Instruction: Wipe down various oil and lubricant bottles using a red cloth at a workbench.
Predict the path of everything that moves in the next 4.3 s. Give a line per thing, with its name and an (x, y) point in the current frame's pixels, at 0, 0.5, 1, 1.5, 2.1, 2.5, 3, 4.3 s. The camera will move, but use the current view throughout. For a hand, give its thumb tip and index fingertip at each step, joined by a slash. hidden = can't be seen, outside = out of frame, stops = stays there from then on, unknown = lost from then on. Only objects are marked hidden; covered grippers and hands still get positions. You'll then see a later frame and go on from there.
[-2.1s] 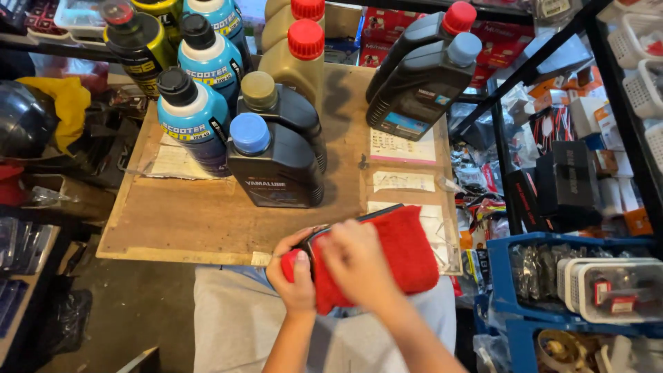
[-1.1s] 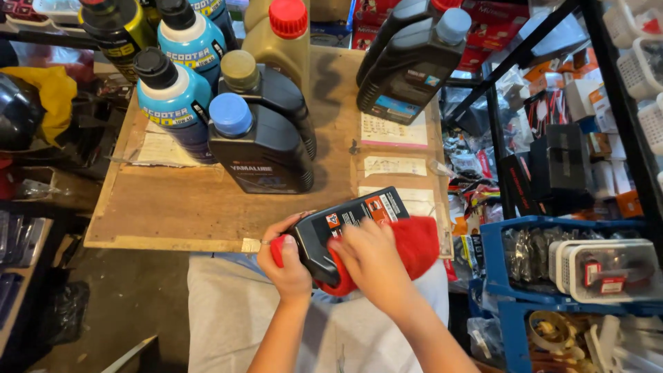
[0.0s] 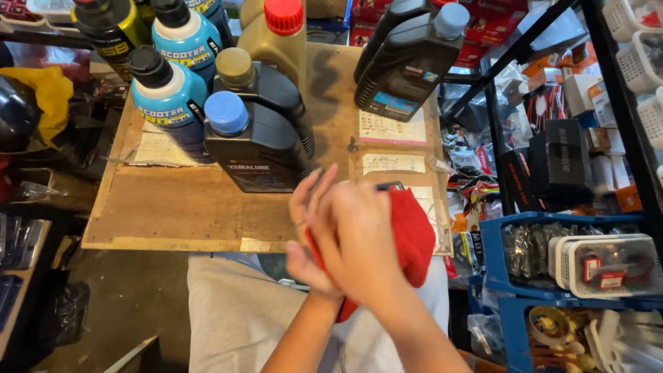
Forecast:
red cloth: (409, 236) (395, 261) (405, 247) (402, 240) (415, 251) (408, 251) (418, 265) (360, 291)
black oil bottle with red cap: (373, 202) (377, 218) (349, 235) (356, 223) (357, 220) (346, 231) (345, 247) (315, 251)
left hand: (293, 242)/(325, 188) (338, 209)/(342, 154) (312, 239)/(292, 214) (368, 266)/(349, 211) (407, 250)/(377, 179) (379, 286)/(376, 190) (354, 278)/(371, 206) (341, 283)/(256, 245)
right hand: (312, 218)/(331, 219) (403, 207)/(402, 172) (400, 182)/(431, 157) (418, 174)/(456, 162) (408, 215)/(410, 196) (397, 210)/(397, 187) (427, 249)/(409, 242) (355, 307)/(361, 275)

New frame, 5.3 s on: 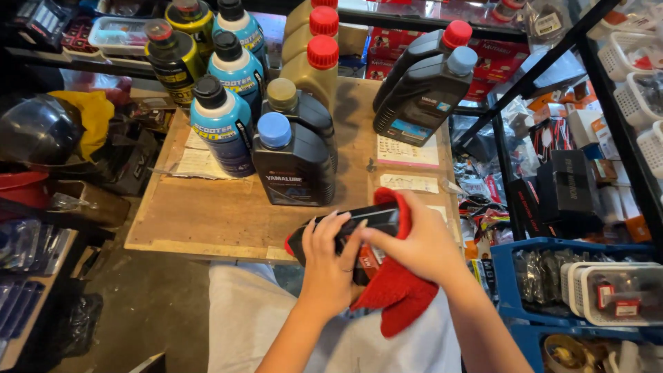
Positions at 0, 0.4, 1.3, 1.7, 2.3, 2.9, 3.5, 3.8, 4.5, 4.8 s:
red cloth: (402, 285) (415, 282) (392, 292) (417, 249) (418, 248) (418, 249) (417, 249) (418, 250) (424, 253) (425, 252)
black oil bottle with red cap: (350, 240) (369, 247) (282, 234) (286, 205) (290, 198) (290, 198) (293, 196) (293, 196) (277, 196) (277, 196)
left hand: (368, 273)/(362, 223) (320, 281)/(272, 237) (259, 197)/(255, 197) (271, 159)/(255, 155) (276, 150)/(263, 140) (280, 153)/(250, 123) (279, 151)/(269, 144) (282, 155)/(266, 140) (440, 126)/(429, 94) (477, 106)/(409, 50)
right hand: (366, 232)/(380, 197) (429, 215)/(419, 213) (393, 247)/(378, 250) (447, 211)/(427, 210) (451, 212)/(430, 207) (451, 214)/(434, 208) (453, 213)/(438, 208) (454, 211)/(437, 206) (455, 209)/(445, 191) (453, 211)/(446, 193)

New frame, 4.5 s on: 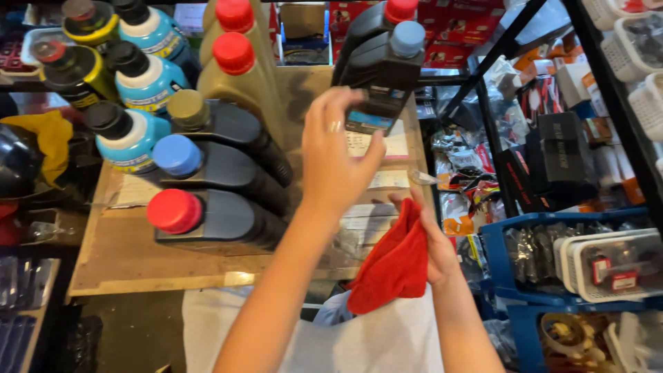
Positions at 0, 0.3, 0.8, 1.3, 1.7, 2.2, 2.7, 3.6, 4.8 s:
red cloth: (394, 264) (396, 261) (393, 259) (393, 273) (391, 282) (417, 309) (399, 307) (412, 315) (401, 290)
black oil bottle with pale blue cap: (381, 83) (381, 83) (384, 74) (378, 205) (350, 236) stops
left hand: (375, 135)/(356, 99) (431, 96)/(341, 40) (412, 95)/(350, 53) (373, 264)/(368, 154) (354, 295)/(296, 215) (364, 339)/(360, 296) (317, 320)/(322, 300) (379, 336)/(382, 295) (263, 261)/(250, 220)
right hand: (423, 213)/(413, 192) (423, 214)/(415, 192) (421, 210)/(414, 190) (417, 211)/(411, 190) (417, 218)/(402, 208) (464, 266)/(447, 252) (489, 261)/(475, 231) (471, 289)/(462, 275) (549, 251)/(542, 231)

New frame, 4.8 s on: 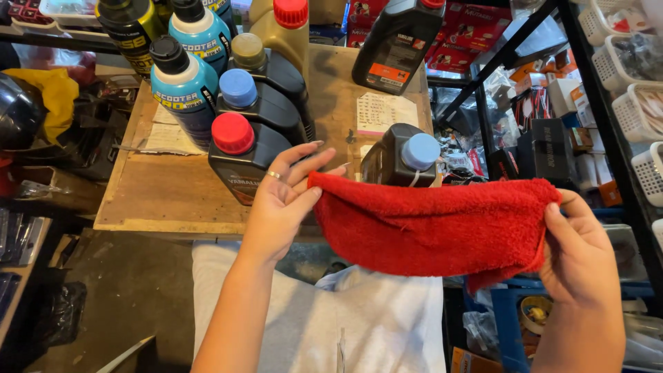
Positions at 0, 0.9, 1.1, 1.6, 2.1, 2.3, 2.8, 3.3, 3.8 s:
red cloth: (430, 228) (305, 279) (321, 269) (508, 200) (476, 227) (423, 253) (379, 271) (481, 176) (459, 192)
black oil bottle with pale blue cap: (398, 161) (398, 161) (398, 161) (398, 161) (398, 161) (398, 161) (398, 161) (413, 164) (409, 185)
left hand: (320, 188)/(314, 151) (339, 193)/(334, 178) (353, 201)/(337, 177) (409, 291)/(393, 233) (380, 240)/(380, 216) (374, 230)/(366, 186) (387, 226)/(406, 208) (429, 205)/(390, 126) (413, 229)/(418, 147)
right hand: (551, 209)/(546, 194) (252, 353)/(278, 366) (341, 314)/(345, 316) (596, 240)/(589, 195) (595, 234)/(596, 218) (533, 250)/(538, 245) (424, 272)/(402, 245) (458, 199)/(465, 180) (516, 178)/(415, 146)

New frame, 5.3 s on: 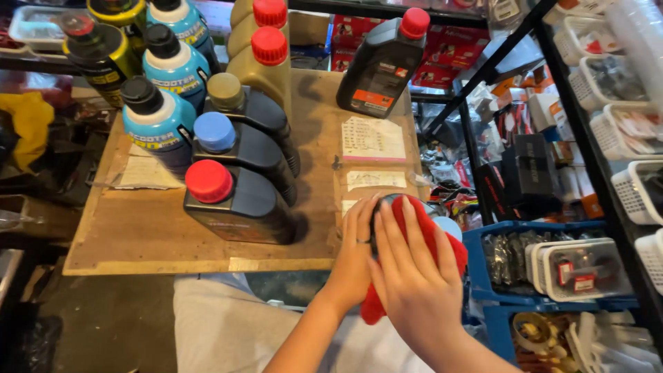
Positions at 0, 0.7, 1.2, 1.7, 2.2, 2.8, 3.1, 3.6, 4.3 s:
red cloth: (420, 243) (405, 284) (397, 271) (402, 256) (394, 268) (411, 263) (405, 253) stops
black oil bottle with pale blue cap: (394, 218) (403, 234) (395, 209) (383, 200) (380, 201) (381, 211) (385, 205) (371, 210) (371, 208)
left hand: (385, 237)/(376, 198) (409, 268)/(365, 202) (385, 238)/(367, 187) (376, 229)/(360, 188) (374, 234)/(357, 193) (375, 240)/(366, 194) (376, 234)/(360, 191) stops
right hand: (371, 251)/(379, 212) (391, 298)/(429, 272) (465, 241)/(443, 184) (450, 246)/(440, 170) (429, 243)/(438, 190) (489, 210)/(411, 162) (479, 180)/(447, 174) (417, 216)/(422, 178) (427, 201)/(420, 166)

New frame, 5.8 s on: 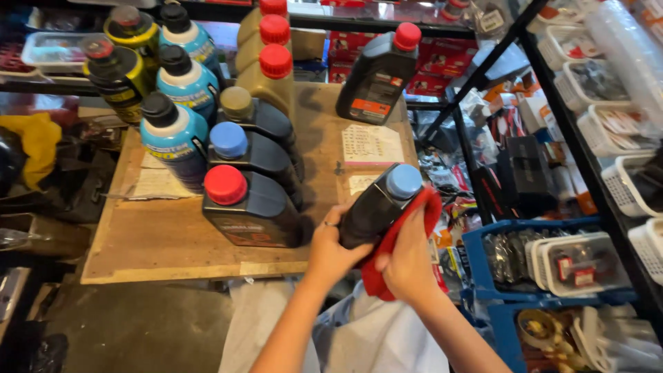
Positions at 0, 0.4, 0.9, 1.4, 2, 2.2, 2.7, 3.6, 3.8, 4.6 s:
red cloth: (394, 247) (427, 258) (418, 260) (432, 234) (400, 223) (405, 217) (396, 218) (401, 224) (356, 267) (428, 253)
black oil bottle with pale blue cap: (376, 210) (395, 216) (365, 217) (395, 236) (372, 240) (360, 229) (346, 251) (370, 218) (382, 197) (398, 193)
left hand: (374, 242)/(357, 207) (381, 248)/(363, 188) (451, 190)/(444, 178) (404, 278)/(420, 262) (369, 278)/(333, 257) (358, 276)/(321, 253) (355, 281)/(320, 258) (403, 228)/(403, 192) (453, 202)/(441, 197) (394, 223)/(384, 169)
right hand: (382, 251)/(406, 202) (502, 229)/(414, 168) (470, 253)/(432, 201) (436, 255)/(397, 211) (406, 223)/(360, 206) (410, 271)/(336, 245) (380, 234)/(325, 219) (405, 275)/(411, 225) (416, 264)/(443, 214) (439, 188)/(448, 155)

